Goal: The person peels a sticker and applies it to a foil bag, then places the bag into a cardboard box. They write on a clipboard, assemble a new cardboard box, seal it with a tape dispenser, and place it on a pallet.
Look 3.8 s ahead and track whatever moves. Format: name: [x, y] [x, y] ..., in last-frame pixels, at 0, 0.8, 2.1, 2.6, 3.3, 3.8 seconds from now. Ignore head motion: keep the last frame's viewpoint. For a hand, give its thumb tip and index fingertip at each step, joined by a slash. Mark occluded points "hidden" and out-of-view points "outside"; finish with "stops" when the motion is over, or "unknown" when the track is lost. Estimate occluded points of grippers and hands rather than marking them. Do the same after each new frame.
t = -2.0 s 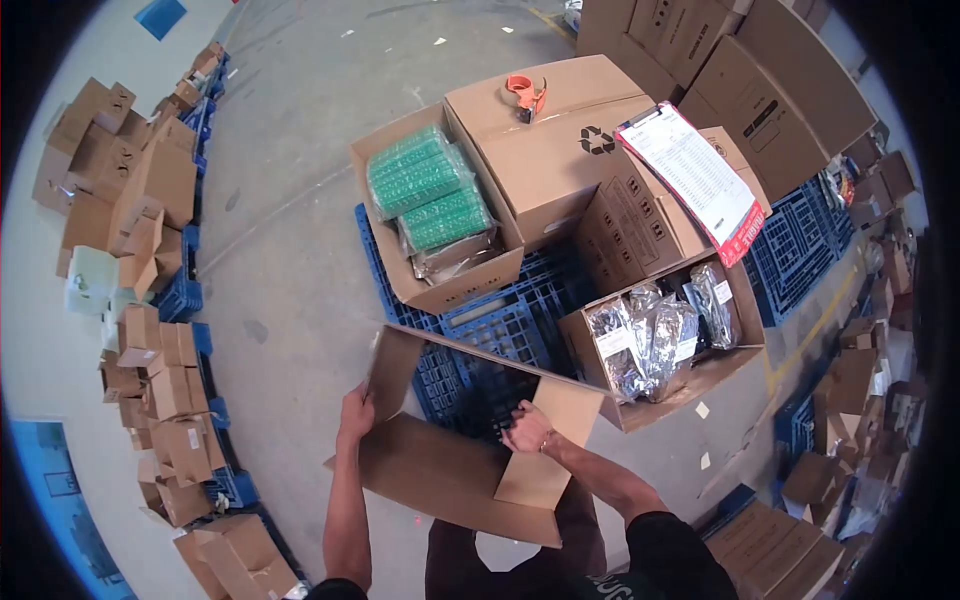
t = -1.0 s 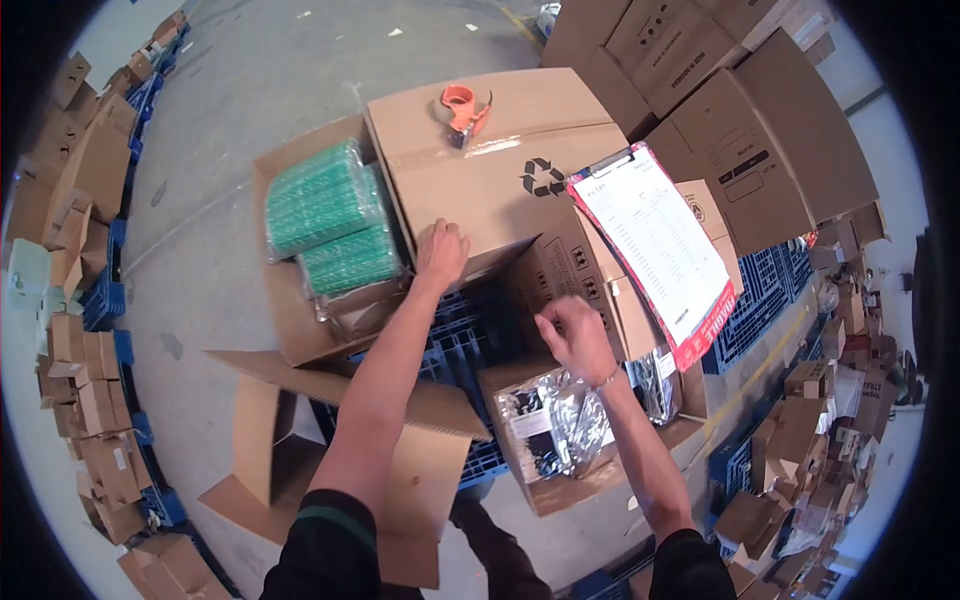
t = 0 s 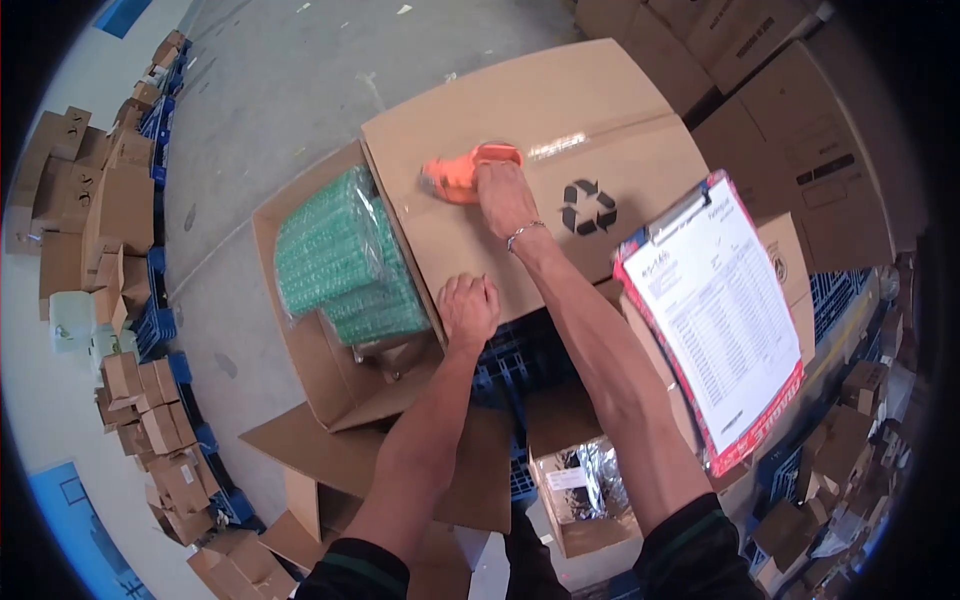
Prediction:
empty brown cardboard box: [375, 487] [385, 511] [397, 557] [408, 532] [398, 565] [398, 552]
orange tape dispenser: [471, 172] [435, 490] [521, 556] [506, 570] [498, 592] [473, 587]
left hand: [488, 280]/[481, 290] [345, 489]/[315, 472] [419, 593]/[362, 560] [386, 539]/[361, 519] outside/[372, 590] outside/[390, 593]
right hand: [482, 187]/[482, 168] [441, 517]/[443, 497] [514, 582]/[527, 569] [498, 597]/[518, 586] outside [472, 598]/[492, 587]

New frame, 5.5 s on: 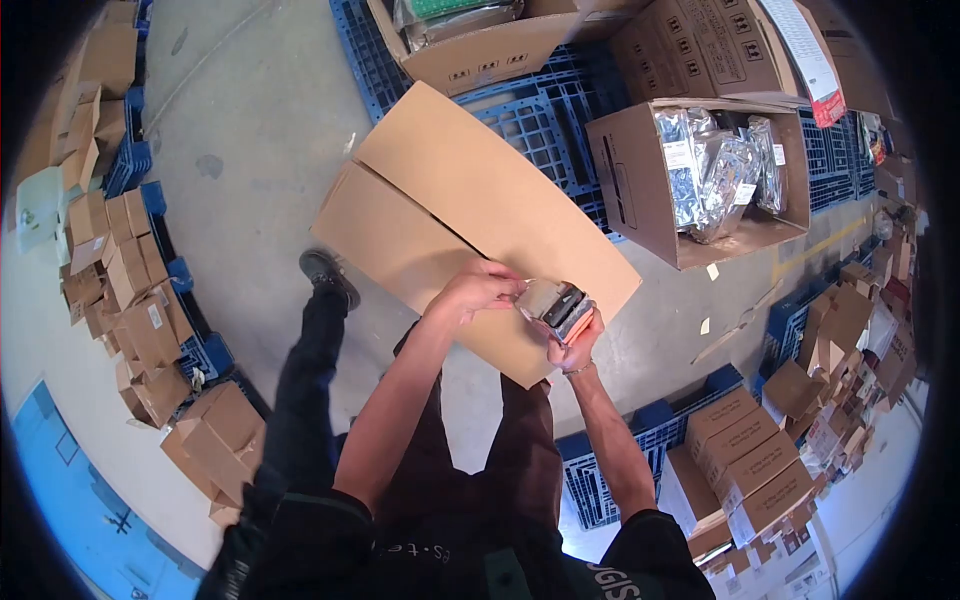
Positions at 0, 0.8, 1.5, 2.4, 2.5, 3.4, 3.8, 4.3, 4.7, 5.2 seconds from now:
orange tape dispenser: [557, 310] [540, 309] [501, 297] [446, 248] [468, 255] [465, 263] stops
left hand: [523, 281]/[521, 282] [537, 250]/[512, 268] [482, 213]/[463, 243] [456, 269]/[454, 270] [364, 240]/[366, 253] [257, 254]/[224, 229] [248, 229]/[248, 210] [252, 230]/[256, 227] [268, 228]/[272, 225] [264, 221]/[264, 222]
right hand: [550, 327]/[569, 305] [543, 324]/[558, 296] [518, 324]/[526, 275] [472, 287]/[462, 229] [482, 290]/[476, 230] [480, 297]/[473, 241] stops

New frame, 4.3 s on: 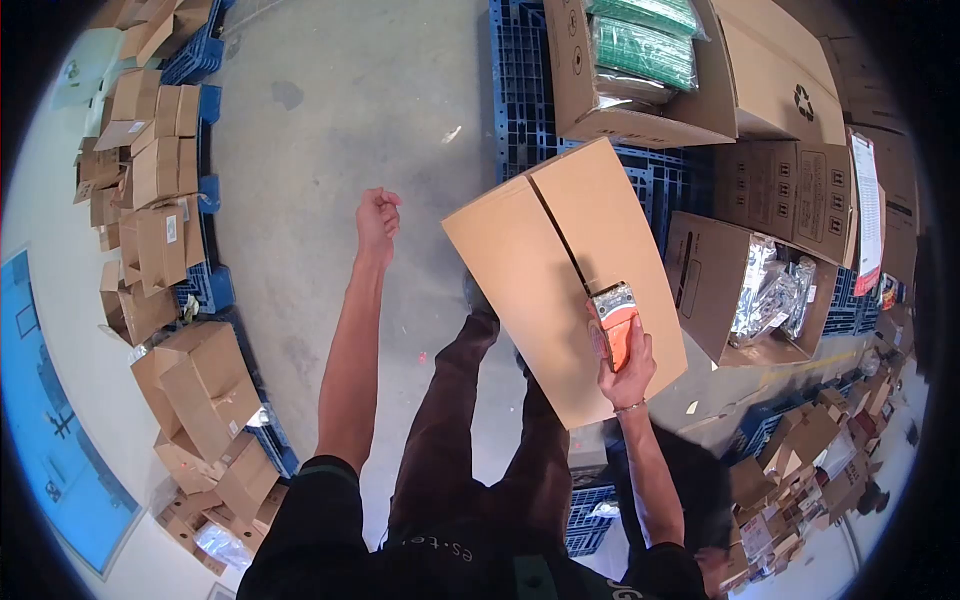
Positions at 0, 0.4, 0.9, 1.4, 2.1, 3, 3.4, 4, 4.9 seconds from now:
orange tape dispenser: [615, 322] [614, 323] [614, 324] [614, 322] [617, 323] [613, 326] [606, 315] [549, 223] [629, 378]
left hand: [388, 198]/[396, 198] [408, 204]/[407, 200] [411, 195]/[405, 196] [417, 211]/[415, 204] [415, 188]/[409, 206] [611, 237]/[569, 258] [618, 246]/[586, 260] [539, 158]/[516, 165] [576, 173]/[532, 180]
right hand: [608, 354]/[640, 314] [609, 354]/[640, 315] [609, 351]/[641, 315] [611, 355]/[642, 315] [611, 356]/[642, 316] [609, 358]/[637, 318] [604, 353]/[627, 307] [559, 273]/[557, 207] [634, 409]/[630, 387]

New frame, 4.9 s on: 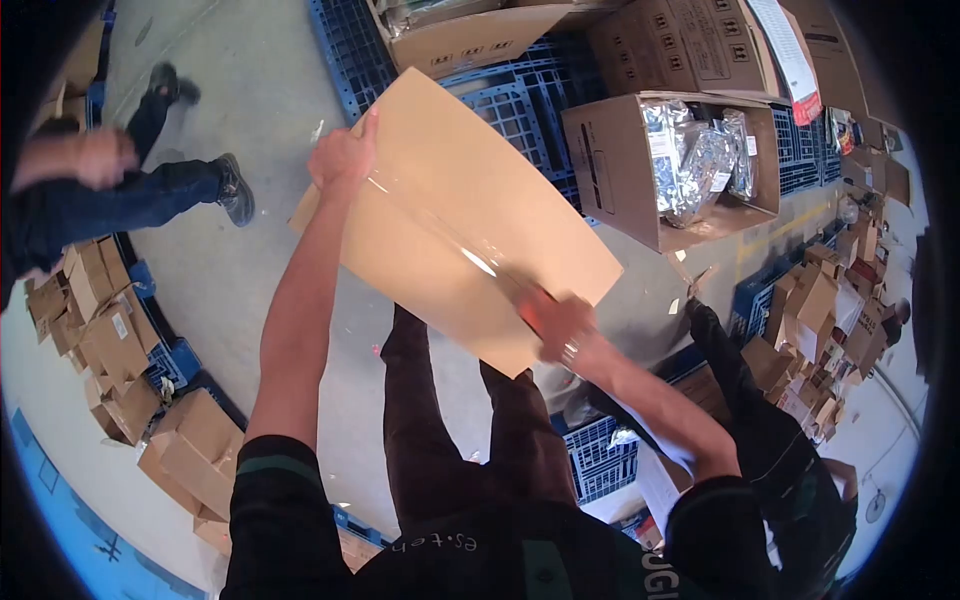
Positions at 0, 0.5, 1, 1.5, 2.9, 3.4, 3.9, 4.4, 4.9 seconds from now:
empty brown cardboard box: [450, 225] [463, 231] [469, 229] [409, 209] [477, 241] [480, 245] [480, 241] [636, 491] [506, 258]
orange tape dispenser: [528, 303] [575, 326] [564, 332] [453, 291] [571, 344] [572, 325] [593, 350] [655, 275] [645, 460]
left hand: [378, 113]/[348, 141] [372, 110]/[342, 136] [356, 104]/[338, 122] [453, 199]/[433, 251] [375, 130]/[349, 148] [382, 127]/[353, 143] [381, 126]/[357, 146] outside [432, 373]/[409, 362]
right hand: [547, 336]/[534, 313] [568, 333]/[562, 314] [557, 343]/[555, 318] [481, 343]/[451, 265] [579, 376]/[572, 338] [557, 332]/[561, 317] [589, 365]/[583, 345] [655, 303]/[648, 281] [640, 464]/[633, 466]

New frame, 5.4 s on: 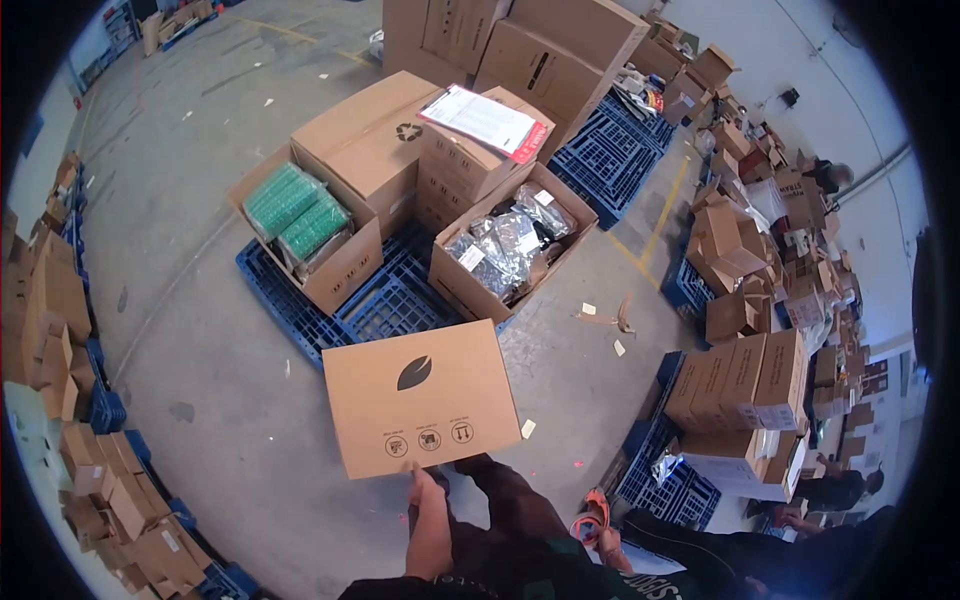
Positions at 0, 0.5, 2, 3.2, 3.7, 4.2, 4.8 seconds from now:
empty brown cardboard box: [420, 399] [409, 380] [384, 346] stops
orange tape dispenser: [591, 519] [607, 524] [696, 219] [620, 5] [620, 6] [620, 6] hidden
left hand: [414, 456]/[418, 477] [396, 408]/[405, 405] [584, 298]/[582, 310] [652, 193]/[650, 196] [640, 200]/[638, 203] [619, 161]/[617, 163] [525, 120]/[515, 112]
right hand: [597, 528]/[593, 530] [611, 535]/[613, 531] [701, 226]/[698, 229] [630, 5]/[628, 8] [626, 113]/[623, 114] [588, 109]/[589, 111] [559, 103]/[561, 105]

